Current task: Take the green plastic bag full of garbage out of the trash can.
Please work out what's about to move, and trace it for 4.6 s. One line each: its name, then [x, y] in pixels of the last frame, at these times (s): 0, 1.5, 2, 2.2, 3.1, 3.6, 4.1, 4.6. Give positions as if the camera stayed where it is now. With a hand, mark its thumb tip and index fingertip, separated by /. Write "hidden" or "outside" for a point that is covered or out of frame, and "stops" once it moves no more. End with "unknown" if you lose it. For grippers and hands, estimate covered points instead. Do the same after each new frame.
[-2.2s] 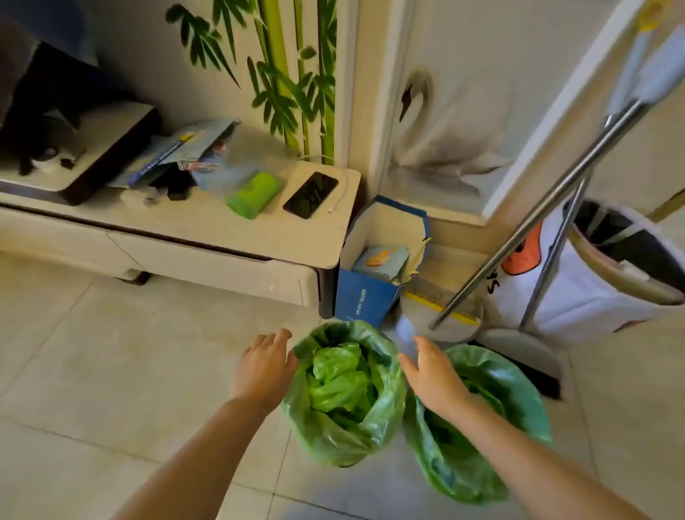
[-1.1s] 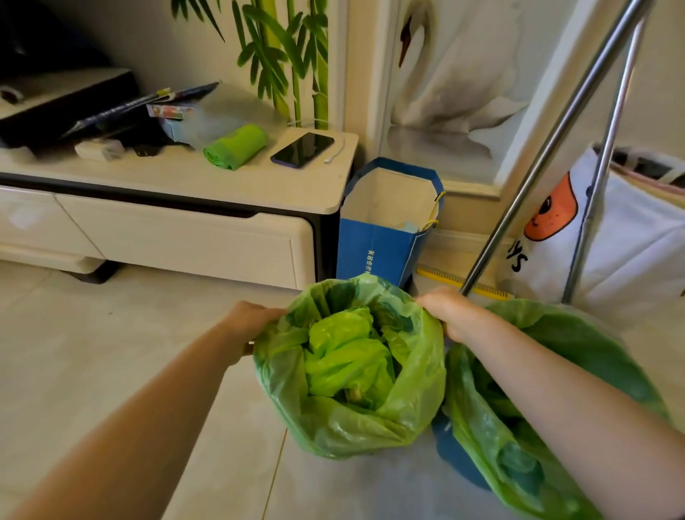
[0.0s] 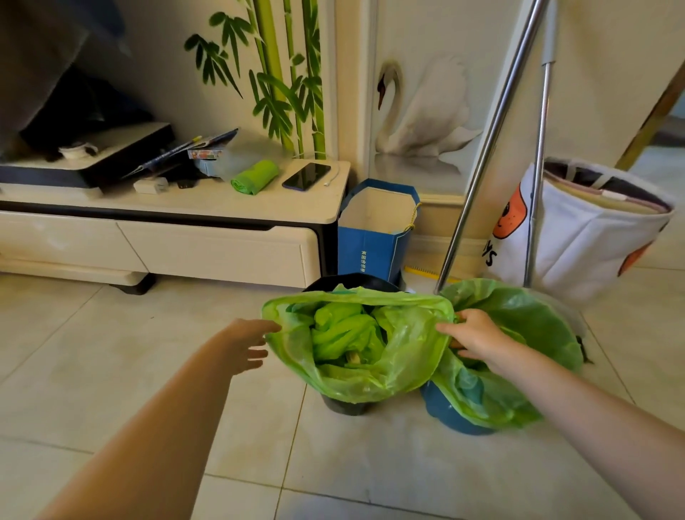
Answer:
green drawstring garbage bag: [356, 343] [357, 279] [382, 278] [406, 329] [369, 444] [338, 428] [310, 427] [298, 418]
left hand: [282, 333]/[271, 335] [290, 211]/[293, 204] [246, 150]/[250, 137] [232, 161]/[236, 146] [195, 255]/[202, 255] [210, 341]/[208, 343] [175, 368]/[184, 360] [264, 332]/[257, 317]
right hand: [435, 327]/[445, 326] [434, 191]/[428, 180] [510, 105]/[515, 71] [569, 114]/[574, 84] [535, 222]/[528, 212] [437, 330]/[427, 323] [436, 341]/[427, 342] [472, 351]/[467, 355]

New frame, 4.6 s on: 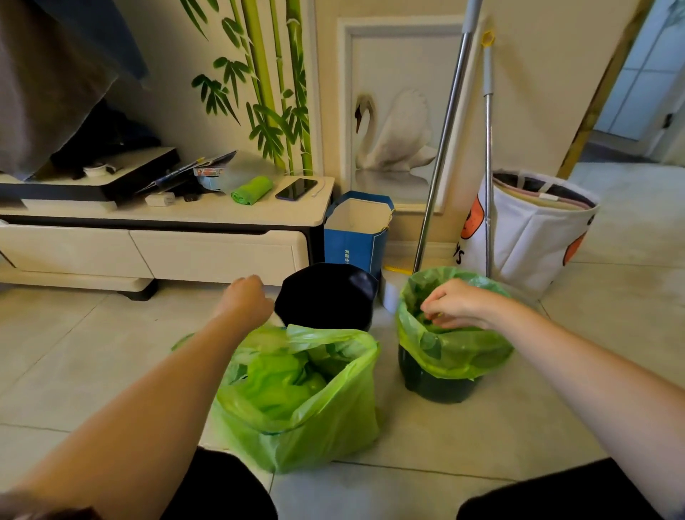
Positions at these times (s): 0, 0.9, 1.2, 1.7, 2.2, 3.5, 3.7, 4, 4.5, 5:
green lime-print drawstring garbage bag: [452, 330] [464, 304] [466, 303] [471, 293] [484, 280] [505, 287] [503, 276] [504, 264] [539, 215] [614, 244]
left hand: [263, 301]/[257, 291] [399, 299]/[392, 313] [387, 301]/[389, 320] [405, 296]/[395, 296] [406, 274]/[404, 273] [403, 284]/[408, 288] [402, 272]/[406, 275] [408, 238]/[410, 240] [405, 164]/[408, 164] [413, 124]/[428, 120]
right hand: [425, 307]/[422, 312] [505, 322]/[510, 331] [509, 318]/[509, 331] [512, 312]/[516, 312] [516, 284]/[518, 278] [537, 298]/[527, 297] [531, 274]/[522, 276] [540, 243]/[531, 240] [603, 179]/[594, 167] outside

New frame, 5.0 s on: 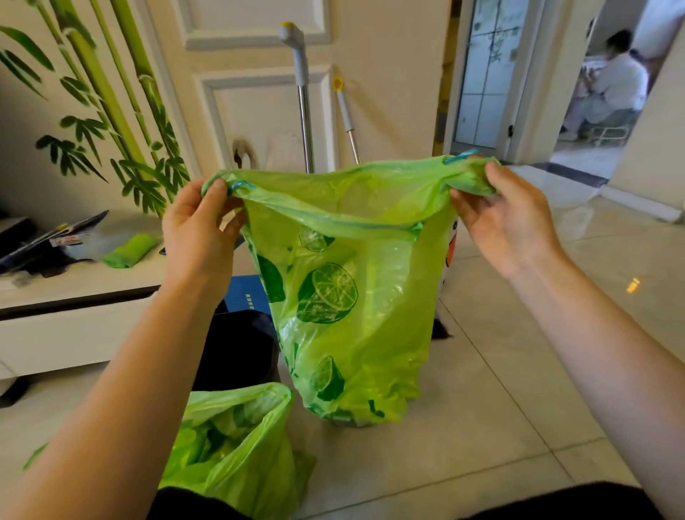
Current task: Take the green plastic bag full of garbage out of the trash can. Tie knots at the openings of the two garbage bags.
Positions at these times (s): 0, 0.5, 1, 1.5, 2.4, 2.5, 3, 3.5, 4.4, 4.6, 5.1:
green lime-print drawstring garbage bag: [351, 287] [394, 410] [373, 469] [375, 465] [373, 463] [371, 460] [379, 463] [372, 465] [365, 465] [373, 462] [377, 456]
left hand: [223, 185]/[232, 182] [281, 292]/[288, 298] [277, 393]/[278, 396] [287, 397]/[283, 387] [277, 396]/[273, 400] [282, 395]/[279, 402] [319, 291]/[329, 292] [331, 283]/[343, 282] [380, 395]/[367, 324] [406, 399]/[394, 349] [387, 377]/[372, 389]
right hand: [482, 166]/[469, 162] [469, 265]/[455, 273] [450, 405]/[450, 416] [430, 379]/[437, 392] [435, 366]/[434, 381] [445, 359]/[442, 370] [409, 266]/[408, 290] [384, 274]/[376, 292] [361, 287]/[351, 294] [362, 281]/[347, 288] [378, 259]/[370, 266]

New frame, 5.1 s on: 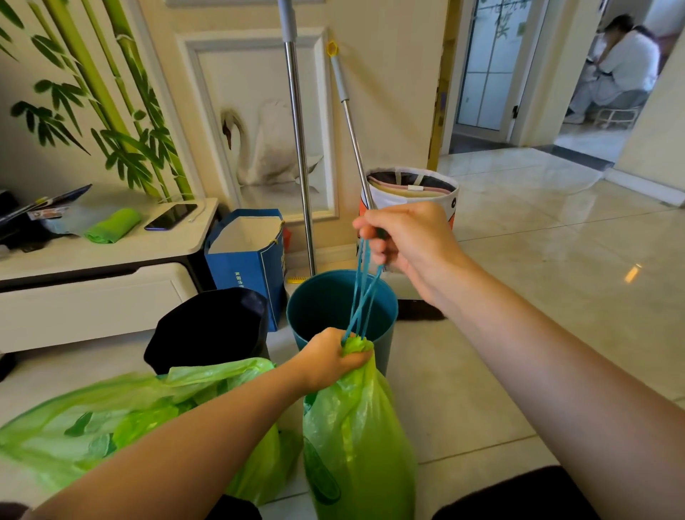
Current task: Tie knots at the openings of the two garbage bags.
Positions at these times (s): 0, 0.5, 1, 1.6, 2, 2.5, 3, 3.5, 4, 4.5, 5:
green lime-print drawstring garbage bag: [359, 434] [338, 437] [352, 433] [349, 445] [355, 449] [354, 442] [353, 441] [356, 442] [352, 447] [348, 454] [350, 458]
left hand: [374, 353]/[358, 365] [347, 348]/[354, 337] [342, 329]/[346, 339] [347, 344]/[350, 358] [372, 362]/[339, 359] [369, 342]/[355, 367] [346, 329]/[347, 348] [338, 327]/[346, 342] [342, 326]/[349, 342] [336, 352]/[341, 349] [328, 350]/[325, 345]
right hand: [363, 222]/[355, 231] [361, 237]/[351, 234] [375, 230]/[366, 239] [353, 224]/[345, 243] [346, 224]/[337, 240] [333, 231]/[321, 245] [349, 324]/[353, 342] [383, 296]/[377, 313] [363, 321]/[367, 350] [335, 359]/[328, 349] [336, 357]/[335, 352]

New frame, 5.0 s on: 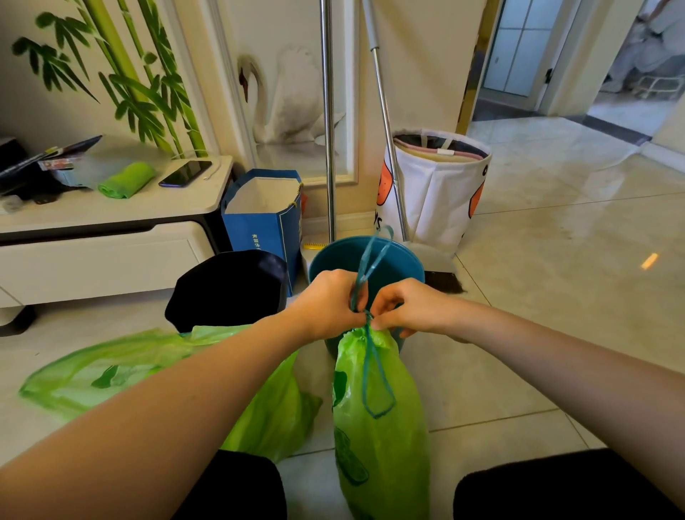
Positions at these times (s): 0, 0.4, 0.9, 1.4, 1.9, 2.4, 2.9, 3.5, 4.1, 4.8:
green drawstring garbage bag: [252, 405] [252, 405] [252, 405] [252, 405] [252, 405] [252, 405] [252, 405] [252, 405] [252, 405] [61, 407]
green lime-print drawstring garbage bag: [381, 423] [382, 420] [384, 421] [384, 425] [382, 427] [391, 420] [384, 429] [352, 443] stops
left hand: [361, 315]/[359, 310] [373, 307]/[368, 297] [375, 311]/[370, 305] [377, 313]/[371, 308] [365, 309]/[362, 312] [331, 303]/[332, 310] [293, 327]/[290, 333] [177, 327]/[184, 327] [90, 360]/[102, 345] [174, 349]/[182, 319]
right hand: [370, 322]/[369, 318] [379, 314]/[371, 310] [376, 304]/[372, 306] [400, 306]/[393, 302] [429, 251]/[422, 245] [462, 256]/[449, 248] [460, 287]/[449, 288] [306, 305]/[309, 312] [215, 353]/[219, 347] [180, 456]/[174, 413]

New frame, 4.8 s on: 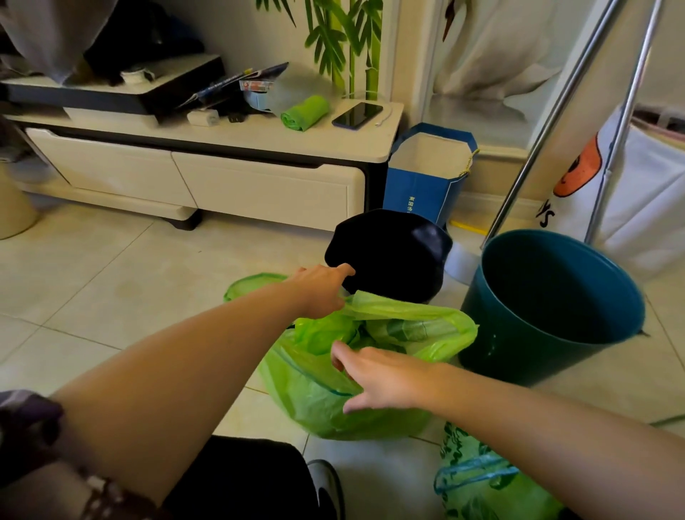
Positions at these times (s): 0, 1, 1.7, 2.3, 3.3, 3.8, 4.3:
green drawstring garbage bag: [342, 365] [341, 362] [345, 358] [348, 346] [403, 377] [408, 383] [404, 383]
left hand: [342, 299]/[350, 270] [343, 323]/[344, 308] [331, 313]/[329, 307] [348, 213]/[342, 223] [421, 165]/[423, 170] [461, 175]/[466, 180] [472, 310]/[469, 267]
right hand: [342, 409]/[338, 363] [343, 369]/[369, 375] [367, 358]/[376, 370] [409, 256]/[397, 268] [488, 183]/[478, 165] [474, 185]/[473, 160] [486, 169]/[476, 161]

